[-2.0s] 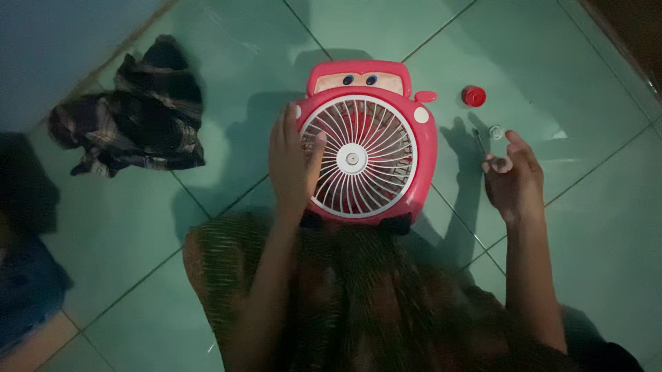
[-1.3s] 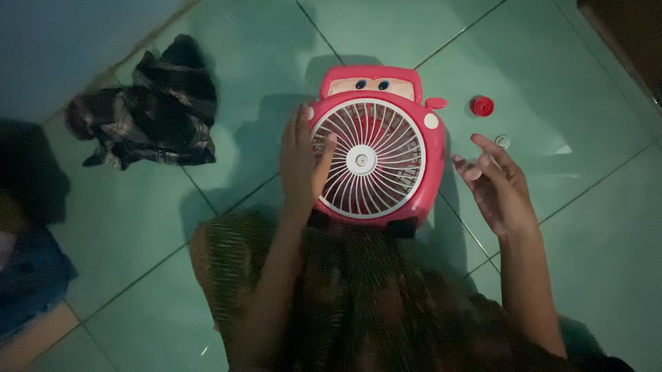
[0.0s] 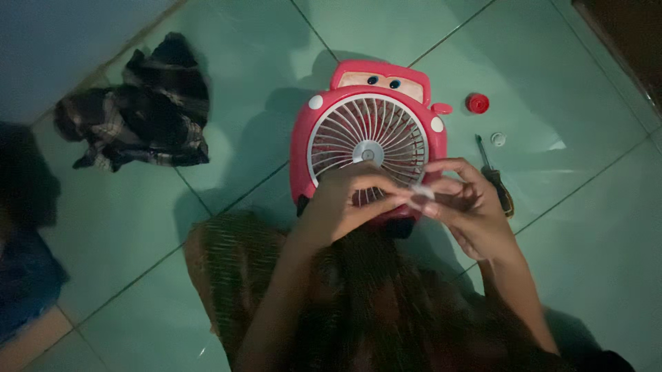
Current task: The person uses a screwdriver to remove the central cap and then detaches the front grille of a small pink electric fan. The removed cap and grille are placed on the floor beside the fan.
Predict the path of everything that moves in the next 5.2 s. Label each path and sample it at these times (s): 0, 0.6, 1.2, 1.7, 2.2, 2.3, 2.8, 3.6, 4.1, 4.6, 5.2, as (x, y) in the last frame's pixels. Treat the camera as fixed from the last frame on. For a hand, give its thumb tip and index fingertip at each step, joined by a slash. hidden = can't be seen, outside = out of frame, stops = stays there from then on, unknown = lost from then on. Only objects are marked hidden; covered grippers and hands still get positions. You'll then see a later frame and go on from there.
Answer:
small white plastic ring: (421, 194) (390, 176) (375, 168) (390, 160) (419, 172) (419, 178) (429, 186) (467, 171) (421, 184) (430, 190) (433, 194)
left hand: (403, 204)/(410, 187) (387, 179)/(390, 166) (375, 164)/(371, 155) (377, 163)/(385, 152) (404, 177)/(411, 164) (408, 181)/(412, 169) (417, 191)/(413, 176) (372, 170)/(381, 154) (415, 197)/(420, 162) (416, 202)/(432, 167) (406, 185)/(419, 157)
right hand: (427, 207)/(429, 169) (447, 188)/(446, 169) (451, 180)/(452, 151) (455, 175)/(457, 149) (448, 176)/(455, 157) (455, 178)/(454, 162) (427, 203)/(431, 177) (461, 184)/(476, 159) (420, 202)/(431, 174) (429, 203)/(437, 180) (430, 211)/(441, 182)

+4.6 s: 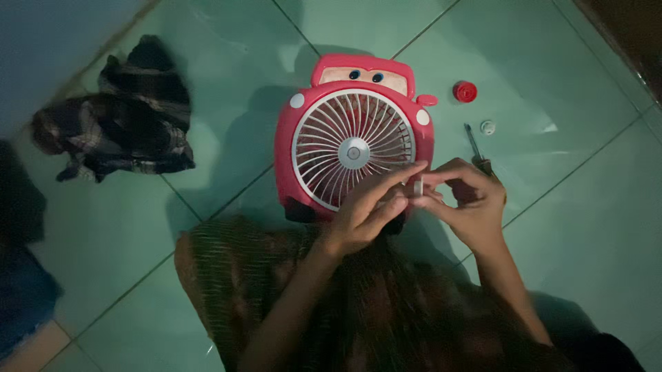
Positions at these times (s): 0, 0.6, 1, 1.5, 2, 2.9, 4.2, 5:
small white plastic ring: (419, 187) (422, 190) (427, 187) (476, 150) (498, 142) (487, 145) stops
left hand: (404, 201)/(419, 164) (394, 183)/(405, 154) (399, 191)/(411, 164) (335, 166)/(352, 154) (298, 147)/(299, 131) (278, 144)/(295, 145) (284, 150)/(287, 143) (319, 159)/(304, 145)
right hand: (418, 200)/(426, 176) (420, 208)/(429, 178) (423, 205)/(433, 174) (471, 162)/(484, 143) (505, 139)/(511, 137) (531, 110)/(504, 148) (410, 150)/(411, 144) (399, 186)/(406, 177)

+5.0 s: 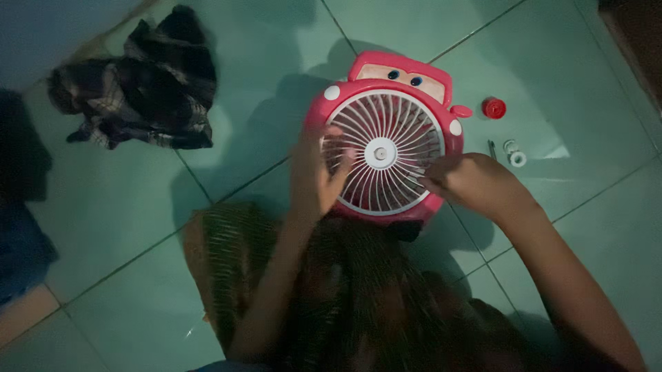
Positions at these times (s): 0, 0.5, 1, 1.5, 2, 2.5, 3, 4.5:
round white fan grille: (381, 154) (380, 152) (381, 151) (380, 151) (380, 150) (382, 151) (423, 150) (546, 97)
left hand: (351, 149)/(336, 133) (407, 185)/(370, 135) (406, 182)/(368, 136) (405, 181)/(368, 135) (403, 177)/(366, 135) (387, 163)/(366, 136) (324, 133)/(317, 121) (325, 135)/(308, 116)
right hand: (427, 187)/(434, 178) (423, 184)/(433, 176) (444, 188)/(444, 171) (458, 193)/(460, 196) (433, 187)/(434, 176) (435, 182)/(436, 174) (471, 201)/(474, 193) (543, 144)/(551, 149)

